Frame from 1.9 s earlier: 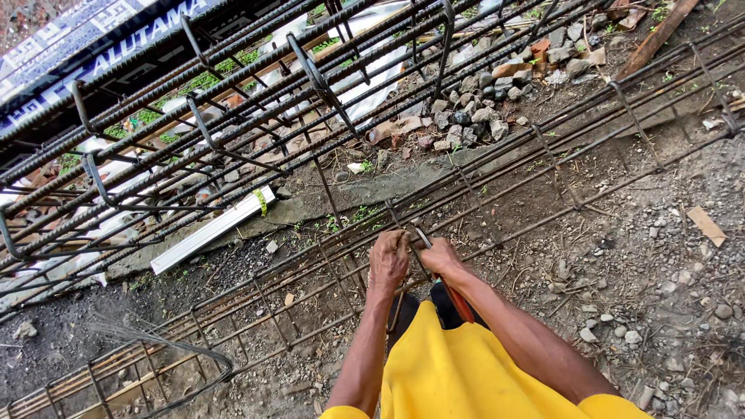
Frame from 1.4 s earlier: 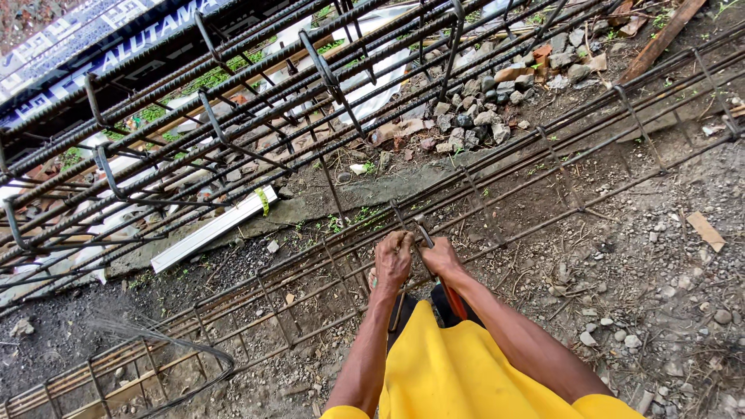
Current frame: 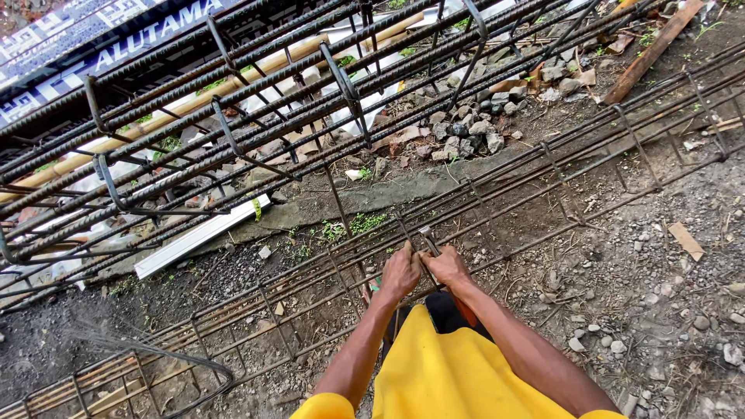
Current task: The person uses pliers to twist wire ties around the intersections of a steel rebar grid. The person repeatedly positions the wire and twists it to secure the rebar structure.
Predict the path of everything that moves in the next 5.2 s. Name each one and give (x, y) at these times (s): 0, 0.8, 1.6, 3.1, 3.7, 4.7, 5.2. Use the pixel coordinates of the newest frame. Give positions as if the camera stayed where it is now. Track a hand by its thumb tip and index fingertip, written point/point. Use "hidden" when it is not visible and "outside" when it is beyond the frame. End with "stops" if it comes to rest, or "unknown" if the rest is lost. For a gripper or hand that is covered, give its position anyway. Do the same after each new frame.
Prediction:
red-handled pliers: (448, 275) (450, 271) (451, 269) (451, 253) (416, 230) (477, 225) (488, 235)
left hand: (419, 256)/(411, 244) (414, 259)/(410, 264) (413, 250)/(417, 243) (415, 263)/(410, 245) (418, 263)/(402, 247) (422, 259)/(417, 255) (421, 265)/(419, 265)
right hand: (422, 251)/(423, 259) (424, 255)/(425, 262) (425, 260)/(424, 259) (431, 252)/(433, 251) (414, 243)/(421, 248) (465, 187)/(460, 204) (501, 246)/(477, 242)

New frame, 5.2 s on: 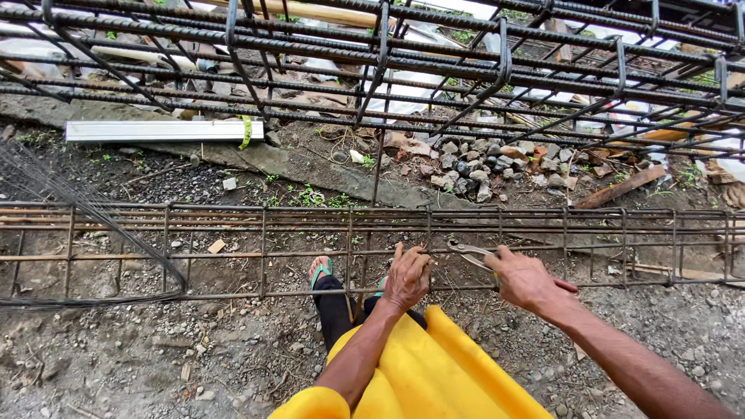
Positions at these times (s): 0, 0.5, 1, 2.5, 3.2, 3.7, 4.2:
red-handled pliers: (501, 263) (485, 254) (482, 260) (489, 262) (492, 253) stops
left hand: (434, 262)/(430, 262) (434, 270)/(436, 268) (440, 270)/(440, 268) (477, 270)/(485, 254) (486, 258)/(483, 246) (492, 259)/(490, 240) (494, 264)/(492, 244)
right hand: (509, 277)/(487, 265) (495, 269)/(478, 257) (489, 275)/(490, 270) (500, 275)/(519, 285) (518, 258)/(500, 232) (502, 265)/(515, 263) (520, 266)/(516, 241)

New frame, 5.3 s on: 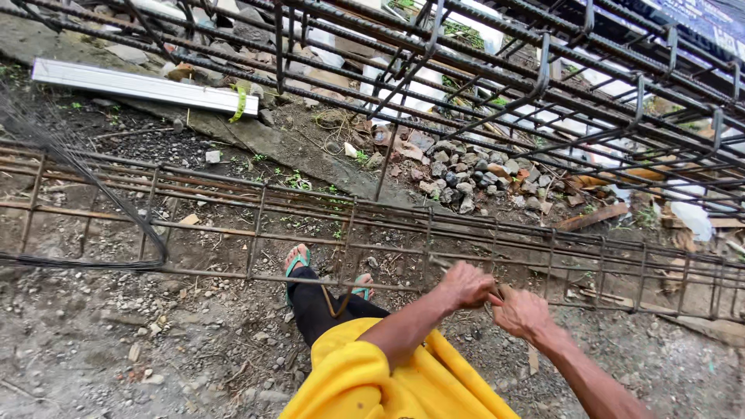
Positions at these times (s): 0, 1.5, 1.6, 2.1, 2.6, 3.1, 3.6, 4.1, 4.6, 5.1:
red-handled pliers: (491, 294) (509, 369) (505, 373) (471, 400) (440, 405) (472, 355) (512, 348) (423, 351) (486, 336) (465, 333)
left hand: (496, 302)/(479, 294) (489, 366)/(509, 358) (489, 369)/(519, 363) (476, 406)/(466, 402) outside/(426, 414) (404, 361)/(398, 367) (402, 344)/(388, 350) (432, 322)/(433, 325) (437, 290)/(447, 257) (459, 301)/(471, 287)
right hand: (499, 306)/(502, 305) (501, 385)/(509, 381) (503, 389)/(486, 381) (471, 408)/(476, 412) (422, 410)/(426, 406) (458, 368)/(467, 383) (484, 354)/(486, 341) (418, 360)/(412, 354) (479, 309)/(470, 304) (452, 308)/(443, 298)

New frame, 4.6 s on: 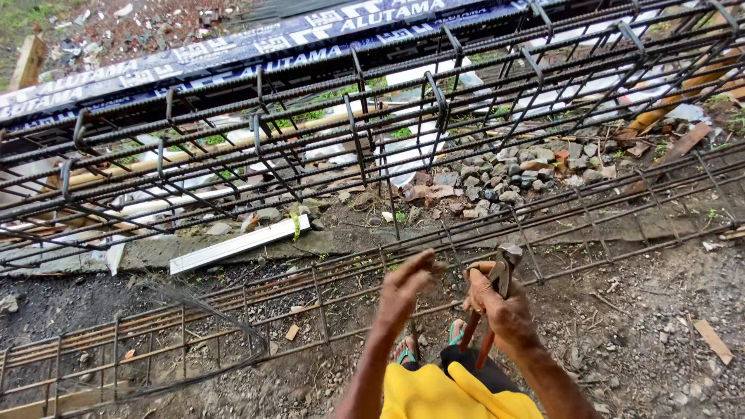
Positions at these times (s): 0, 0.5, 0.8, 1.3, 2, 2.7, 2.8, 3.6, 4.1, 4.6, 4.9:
red-handled pliers: (491, 297) (480, 304) (481, 311) (464, 337) (458, 346) (531, 366) (534, 369) (590, 373) (639, 361) (612, 341) (628, 332)
bent bundle of tie wire: (242, 326) (242, 326) (242, 326) (242, 326) (242, 326) (254, 335) (254, 333) (398, 273) (410, 278) (406, 273) (406, 273)
left hand: (428, 276)/(429, 250) (434, 273)/(439, 260) (416, 262)/(424, 259) (378, 266)/(386, 262) (416, 294)/(425, 294) (274, 326)/(254, 341) (278, 329)/(246, 332) (415, 282)/(397, 265) (439, 297)/(412, 280) (586, 303)/(566, 289) (577, 289)/(572, 284)
right hand: (473, 277)/(466, 277) (458, 288)/(450, 284) (460, 311)/(449, 300) (449, 340)/(434, 331) (446, 356)/(456, 372) (503, 354)/(503, 349) (508, 356)/(504, 352) (563, 355)/(560, 362) (623, 360)/(608, 348) (603, 339)/(594, 337) (604, 322)/(598, 318)

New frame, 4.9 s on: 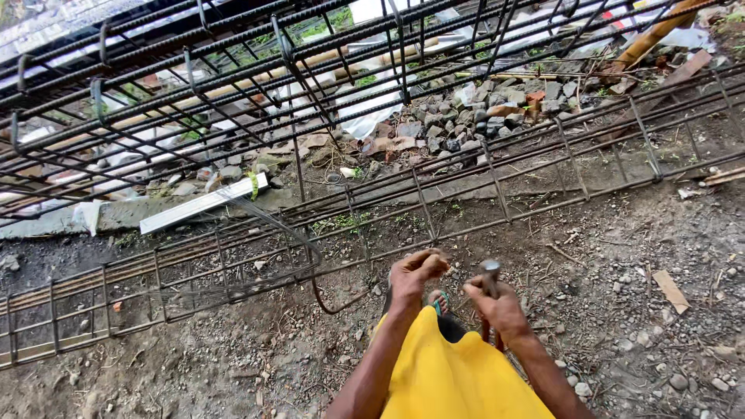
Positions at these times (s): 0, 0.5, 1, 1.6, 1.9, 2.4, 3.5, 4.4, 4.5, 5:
red-handled pliers: (490, 298) (470, 253) (465, 242) (452, 230) (450, 230) (448, 231) (448, 223) stops
left hand: (438, 257)/(438, 251) (425, 215)/(422, 208) (428, 193)/(429, 204) (416, 192)/(414, 187) (428, 191)/(430, 187) (424, 190)/(427, 192) (421, 217)/(425, 216) (423, 213)/(427, 216) (425, 206)/(422, 202) (415, 200)/(412, 196)
right hand: (469, 288)/(467, 284) (460, 250)/(461, 255) (445, 231)/(444, 230) (439, 219)/(439, 220) (436, 218)/(437, 224) (435, 217)/(432, 220) stops

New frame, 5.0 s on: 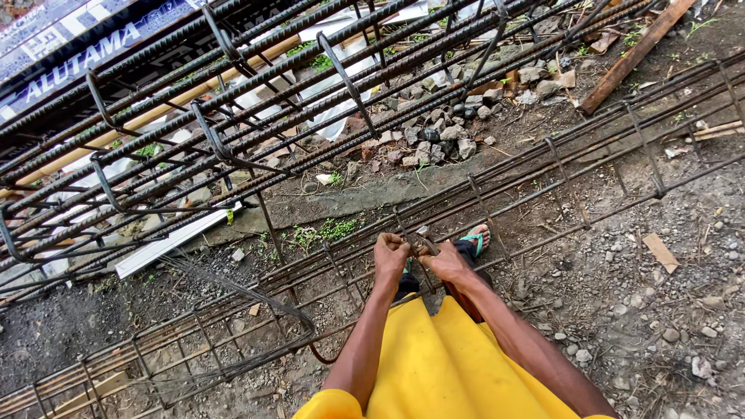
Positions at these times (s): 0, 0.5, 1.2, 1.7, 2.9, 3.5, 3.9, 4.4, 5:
red-handled pliers: (445, 265) (444, 263) (445, 256) (434, 260) (474, 256) (468, 238) (464, 236) (453, 236) (456, 256)
left hand: (403, 245)/(398, 240) (405, 263)/(402, 254) (412, 265)/(416, 251) (418, 264)/(409, 249) (421, 261)/(419, 255) (412, 247)/(411, 247) (405, 243)/(407, 245) (418, 260)/(419, 243) (454, 262)/(451, 247)
right hand: (422, 261)/(420, 261) (421, 248)/(429, 261) (421, 250)/(430, 257) (414, 264)/(423, 268) (433, 251)/(447, 243) (473, 260)/(461, 249) (466, 262)/(461, 250) (477, 248)/(484, 245) (462, 289)/(477, 261)

